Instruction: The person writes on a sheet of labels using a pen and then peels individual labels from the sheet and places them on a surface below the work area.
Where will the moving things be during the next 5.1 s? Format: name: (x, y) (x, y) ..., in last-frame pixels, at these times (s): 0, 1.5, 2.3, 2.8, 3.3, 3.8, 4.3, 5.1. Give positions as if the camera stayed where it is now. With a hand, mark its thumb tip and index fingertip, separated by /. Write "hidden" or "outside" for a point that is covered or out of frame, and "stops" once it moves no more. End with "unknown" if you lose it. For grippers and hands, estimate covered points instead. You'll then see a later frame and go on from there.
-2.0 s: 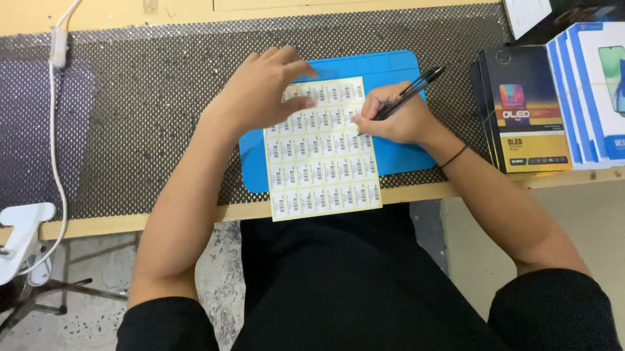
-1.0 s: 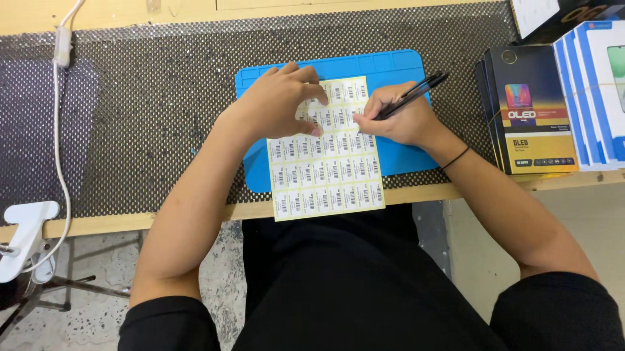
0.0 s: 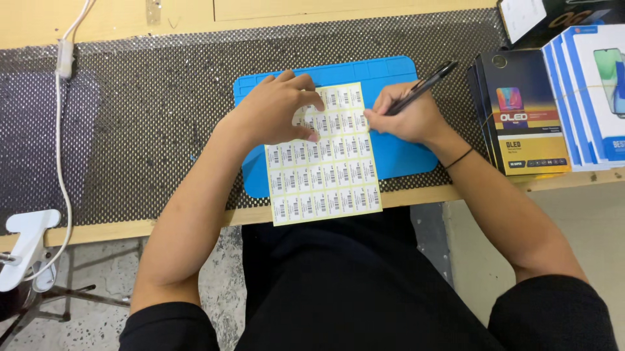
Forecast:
sheet of barcode labels: (320, 154) (320, 154) (316, 162) (316, 163) (316, 162) (317, 163) (315, 162) (313, 170)
black pen: (414, 94) (412, 97) (399, 91) (393, 92) (394, 90) (395, 90) (399, 86) (399, 82)
left hand: (313, 140)/(321, 107) (313, 139)/(321, 106) (312, 153)/(323, 118) (312, 151)/(324, 114) (313, 152)/(324, 113) (312, 152)/(323, 114) (310, 152)/(323, 117) (310, 160)/(325, 129)
right hand: (362, 117)/(381, 119) (360, 118)/(376, 121) (348, 105)/(364, 108) (349, 112)/(363, 114) (349, 108)/(363, 110) (350, 107)/(363, 109) (351, 105)/(366, 108) (351, 95)/(368, 104)

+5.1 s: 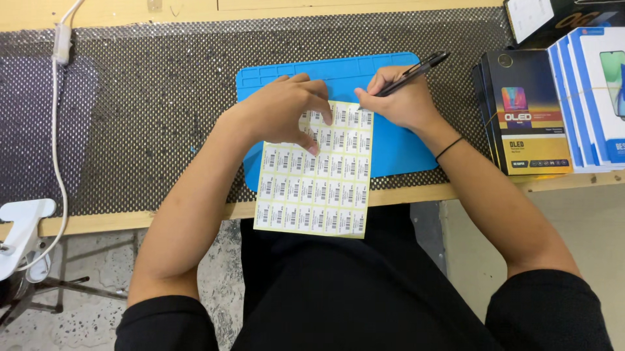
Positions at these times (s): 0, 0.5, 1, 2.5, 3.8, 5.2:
black pen: (404, 79) (404, 79) (403, 78) (394, 81) (419, 78) (419, 81)
right hand: (355, 91)/(372, 100) (356, 89)/(373, 99) (356, 88)/(373, 98) (346, 91)/(361, 94) (370, 90)/(385, 102) (370, 92)/(386, 97)

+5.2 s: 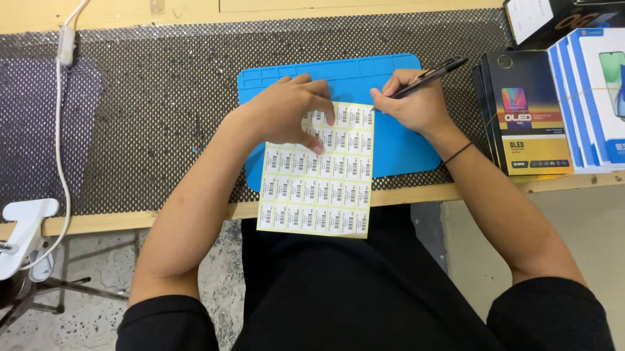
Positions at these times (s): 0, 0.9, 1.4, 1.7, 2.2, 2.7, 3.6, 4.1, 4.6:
black pen: (420, 82) (418, 91) (414, 93) (415, 93) (414, 92) (415, 92) (396, 99) (384, 91) (350, 102)
left hand: (319, 157)/(333, 119) (317, 148)/(328, 109) (316, 147)/(327, 110) (318, 148)/(328, 109) (317, 148)/(327, 109) (316, 147)/(327, 110) (292, 69)/(297, 70) (325, 88)/(317, 88) (352, 84)/(343, 55)
right hand: (371, 93)/(386, 98) (366, 106)/(382, 109) (364, 109)/(380, 111) (365, 108)/(381, 111) (364, 105)/(381, 109) (364, 104)/(382, 110) (395, 79)/(378, 39) (379, 76)/(398, 24) (355, 107)/(349, 63)

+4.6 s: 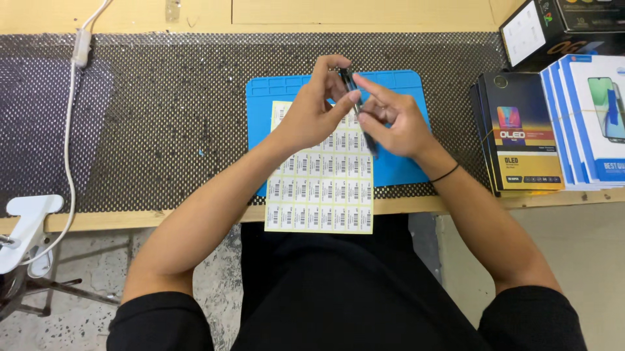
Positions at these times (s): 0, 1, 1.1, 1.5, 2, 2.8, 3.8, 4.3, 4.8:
sheet of barcode labels: (320, 166) (320, 166) (320, 166) (320, 166) (323, 167) (323, 179) hidden hidden (287, 118)
black pen: (358, 111) (214, 90) (202, 89) (158, 82) stops
small white barcode label: hidden hidden hidden hidden hidden hidden (335, 187) (316, 223) (317, 221)
left hand: (359, 94)/(350, 67) (170, 56)/(162, 50) (184, 38)/(160, 31) (331, 135)/(329, 109) (332, 146)/(329, 102) (336, 119)/(336, 126) unknown
right hand: (360, 117)/(356, 75) (354, 131)/(345, 125) (355, 130)/(346, 124) (370, 106)/(368, 103) (365, 114)/(362, 105) (352, 122)/(348, 110) (341, 175)/(333, 176) (315, 214)/(315, 205) (312, 155)/(331, 142)

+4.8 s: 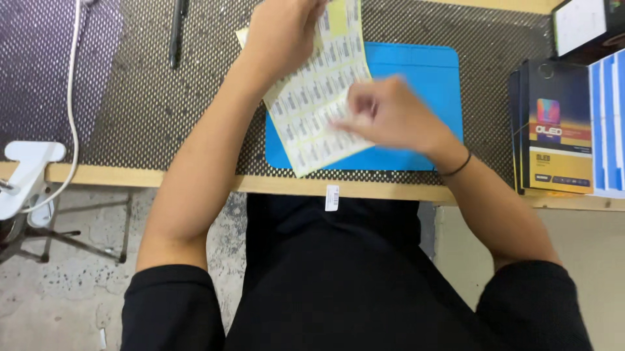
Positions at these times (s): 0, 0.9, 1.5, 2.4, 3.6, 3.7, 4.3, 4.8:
sheet of barcode labels: (312, 86) (320, 124) (315, 125) (288, 89) (320, 96) (330, 83) (354, 49) (358, 52)
small white barcode label: hidden hidden (374, 71) (345, 199) stops
left hand: (311, 16)/(316, 17) (358, 57)/(355, 61) (354, 54)/(359, 61) (314, 2)/(316, 14) outside outside outside outside/(355, 5)
right hand: (336, 129)/(358, 118) (372, 62)/(364, 46) (371, 65)/(374, 67) (342, 191)/(342, 193) (364, 69)/(355, 62) (377, 60)/(368, 54) (411, 29)/outside (410, 32)/(417, 18)

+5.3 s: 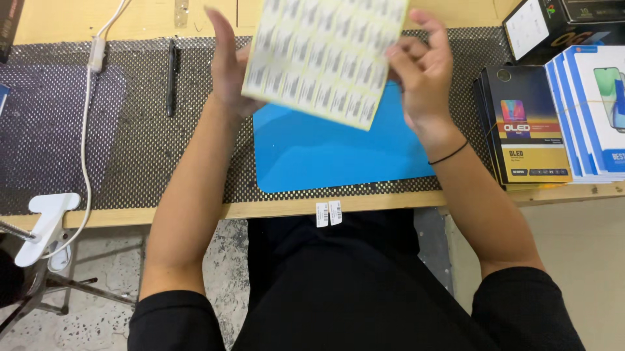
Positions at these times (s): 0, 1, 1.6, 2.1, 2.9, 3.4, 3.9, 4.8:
sheet of barcode labels: (327, 47) (320, 35) (313, 23) (306, 37) (299, 49) (289, 45) (298, 43) (273, 40)
small white barcode label: hidden hidden hidden (342, 88) (346, 213) stops
small white barcode label: hidden hidden hidden hidden (328, 62) (336, 62) (348, 74) (307, 156)
left hand: (215, 22)/(312, 32) (326, 58)/(324, 42) (338, 81)/(341, 54) (324, 59)/(331, 41) (296, 46)/(308, 45) (304, 46)/(315, 46) (318, 56)/(323, 46) (288, 40)/(301, 46)
right hand: (390, 49)/(410, 19) (356, 67)/(363, 50) (343, 78)/(352, 66) (342, 83)/(349, 83) (344, 209)/(349, 208) (344, 212)/(352, 180) (349, 80)/(354, 55) (318, 155)/(321, 153)

